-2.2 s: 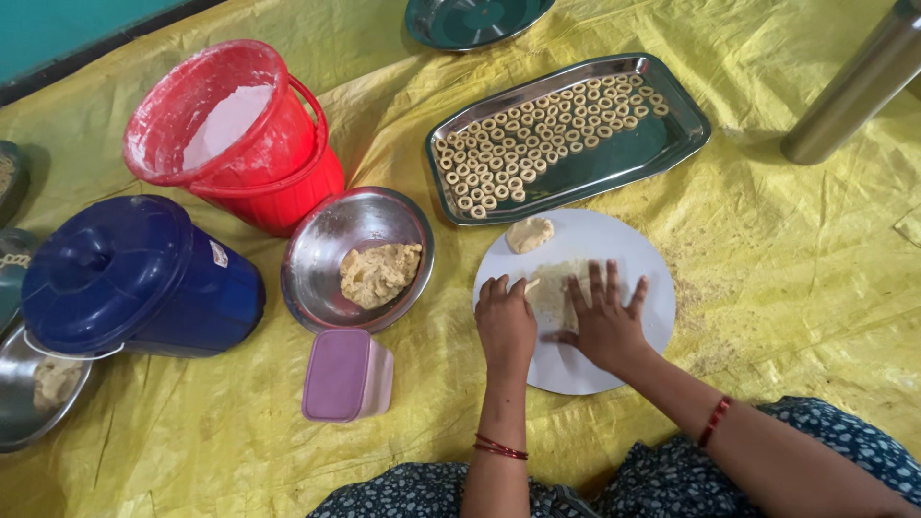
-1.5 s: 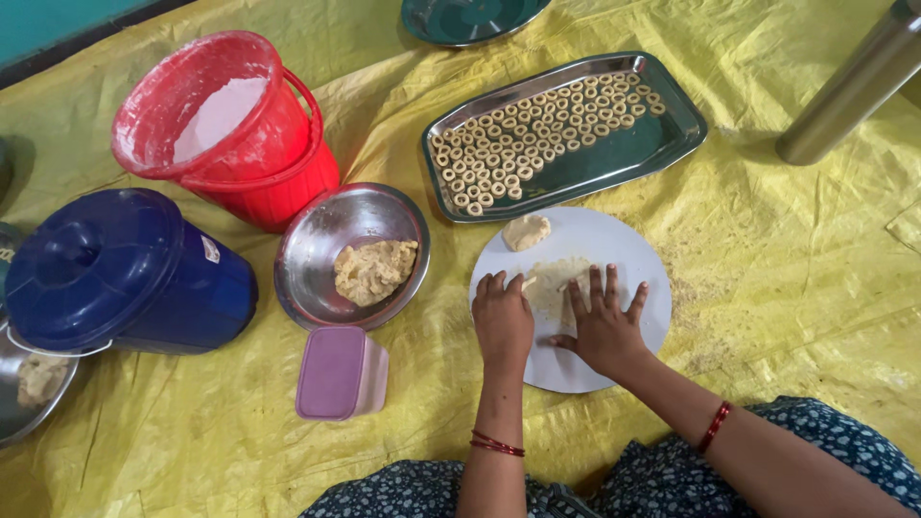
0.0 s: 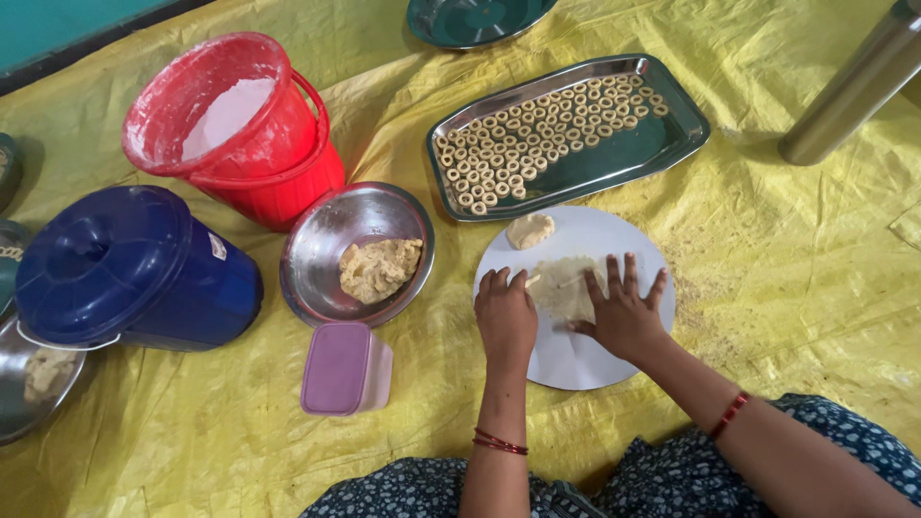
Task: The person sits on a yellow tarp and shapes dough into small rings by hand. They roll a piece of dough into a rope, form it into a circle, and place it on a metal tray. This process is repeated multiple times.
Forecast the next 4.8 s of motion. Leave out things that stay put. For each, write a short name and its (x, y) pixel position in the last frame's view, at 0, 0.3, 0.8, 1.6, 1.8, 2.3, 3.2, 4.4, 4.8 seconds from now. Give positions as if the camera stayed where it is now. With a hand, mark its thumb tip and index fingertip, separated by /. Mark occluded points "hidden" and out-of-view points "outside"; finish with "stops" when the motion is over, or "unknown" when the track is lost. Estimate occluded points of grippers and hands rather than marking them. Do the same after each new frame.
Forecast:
tapered dough rope: (532, 279) (532, 280) (532, 280) (531, 280) (531, 280) (531, 280) (531, 281) (516, 289) (516, 289)
thin dough strand / ring: (573, 278) (573, 275) (581, 281) (576, 278) (577, 288) (578, 290) (580, 294) (585, 301) (561, 280)
left hand: (522, 291)/(521, 272) (524, 291)/(522, 272) (522, 291)/(520, 272) (520, 291)/(519, 273) (520, 293)/(520, 273) (520, 294)/(520, 274) (521, 293)/(520, 275) (562, 297)/(569, 297) (548, 282)/(547, 278)
right hand: (568, 325)/(591, 269) (571, 310)/(590, 256) (583, 317)/(609, 267) (560, 329)/(574, 273) (569, 352)/(583, 291) (551, 338)/(561, 280) (574, 349)/(593, 290) (592, 306)/(591, 298) (589, 292)/(585, 284)

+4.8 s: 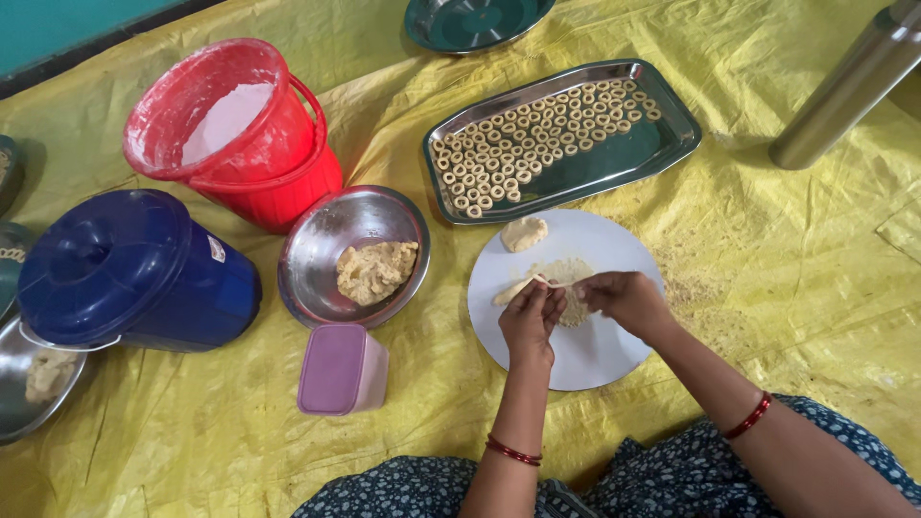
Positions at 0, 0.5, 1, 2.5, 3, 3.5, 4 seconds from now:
thin dough strand / ring: (557, 283) (562, 288) (566, 293) (569, 297) (573, 303) (516, 256) hidden
left hand: (543, 285)/(543, 281) (548, 283)/(558, 283) (557, 289)/(562, 289) (559, 295)/(571, 298) (570, 302)/(573, 307) (514, 258)/(515, 259) (500, 203)/(500, 202)
right hand: (584, 295)/(580, 287) (576, 286)/(569, 274) (582, 293)/(574, 284) (588, 273)/(585, 259) (591, 271)/(584, 262) (580, 276)/(570, 270) (581, 272)/(569, 264)

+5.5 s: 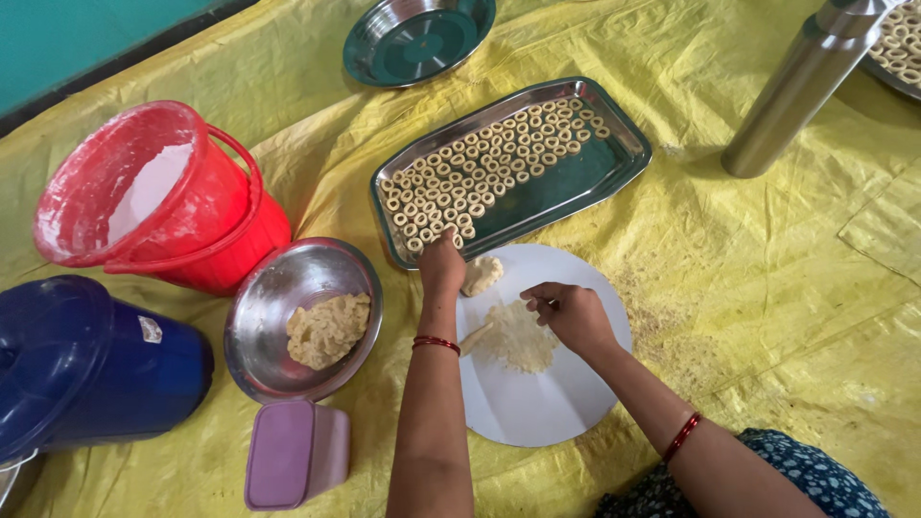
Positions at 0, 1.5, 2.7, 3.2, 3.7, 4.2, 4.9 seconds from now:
tapered dough rope: (475, 337) (487, 352) (489, 346) (484, 346) (495, 349) (503, 359) (499, 360)
left hand: (451, 251)/(452, 228) (484, 385)/(474, 357) (481, 359)/(474, 336) (469, 357)/(467, 332) (457, 354)/(460, 332) (458, 355)/(462, 333) (497, 366)/(482, 344)
right hand: (543, 306)/(527, 296) (532, 360)/(511, 335) (529, 358)/(507, 325) (491, 377)/(495, 326) (492, 401)/(509, 333) (504, 408)/(522, 344) (503, 419)/(527, 345)

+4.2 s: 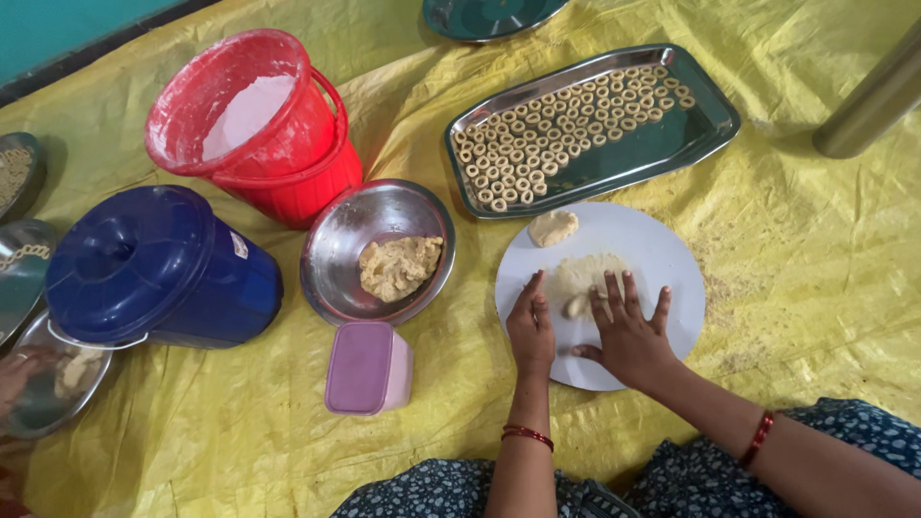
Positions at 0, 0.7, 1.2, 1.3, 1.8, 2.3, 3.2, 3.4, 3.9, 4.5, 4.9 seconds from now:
tapered dough rope: (577, 305) (575, 303) (573, 300) (571, 300) (570, 299) (569, 300) (554, 288) stops
left hand: (540, 291)/(541, 273) (576, 307)/(562, 285) (562, 303)/(559, 288) (564, 305)/(562, 290) (578, 311)/(564, 292) (573, 312)/(560, 297) (546, 296)/(535, 279) stops
right hand: (575, 350)/(597, 291) (575, 359)/(604, 292) (580, 368)/(599, 301) (576, 359)/(595, 294) (571, 352)/(593, 289) (575, 354)/(596, 288) (575, 375)/(596, 308) (563, 322)/(581, 262) (564, 329)/(581, 268) (578, 327)/(602, 266) (581, 320)/(605, 260)

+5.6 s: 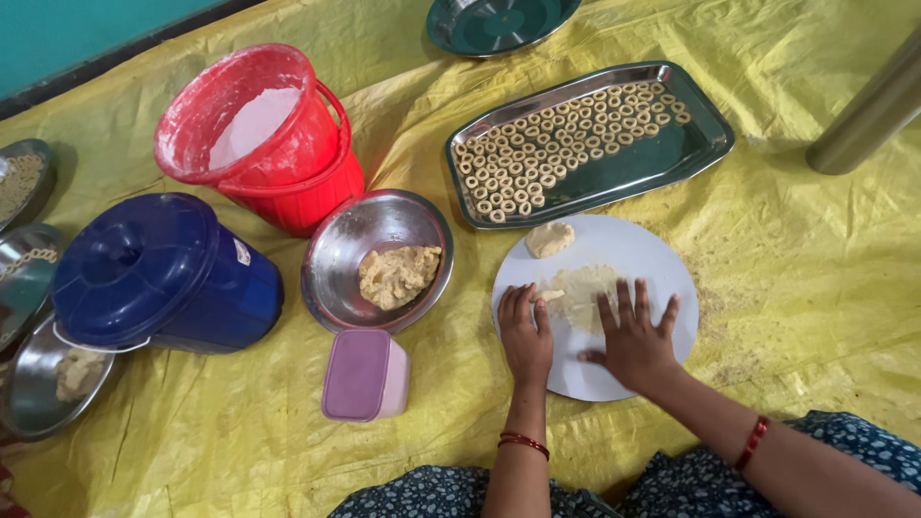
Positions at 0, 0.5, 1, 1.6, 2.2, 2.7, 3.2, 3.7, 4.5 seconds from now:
right hand: (579, 356)/(604, 294) (570, 353)/(603, 292) (571, 347)/(593, 288) (563, 341)/(576, 288) (565, 338)/(592, 280) (556, 359)/(571, 296) (562, 348)/(579, 290) (559, 342)/(578, 284) (568, 381)/(584, 315)

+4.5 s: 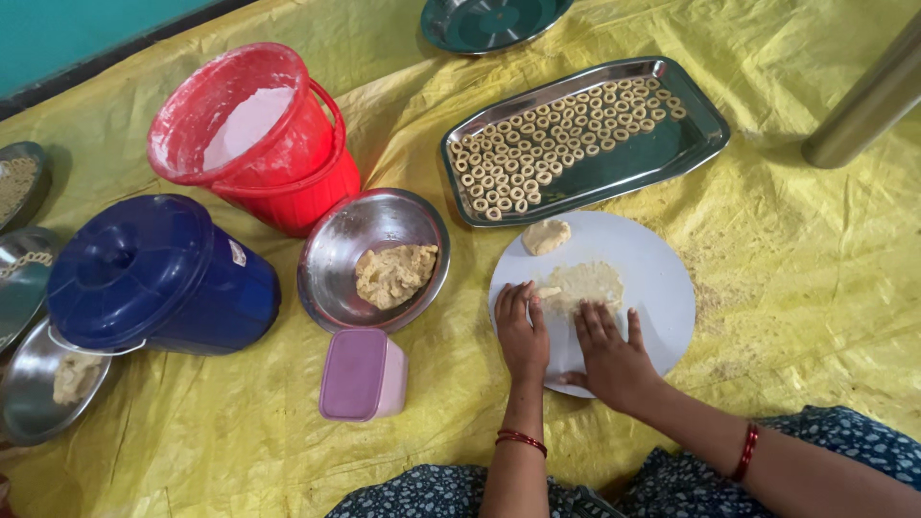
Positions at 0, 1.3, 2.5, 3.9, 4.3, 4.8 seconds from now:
right hand: (565, 378)/(581, 312) (565, 330)/(590, 272) (572, 323)/(597, 268) (560, 372)/(573, 313) (568, 379)/(578, 322) (567, 375)/(580, 317)

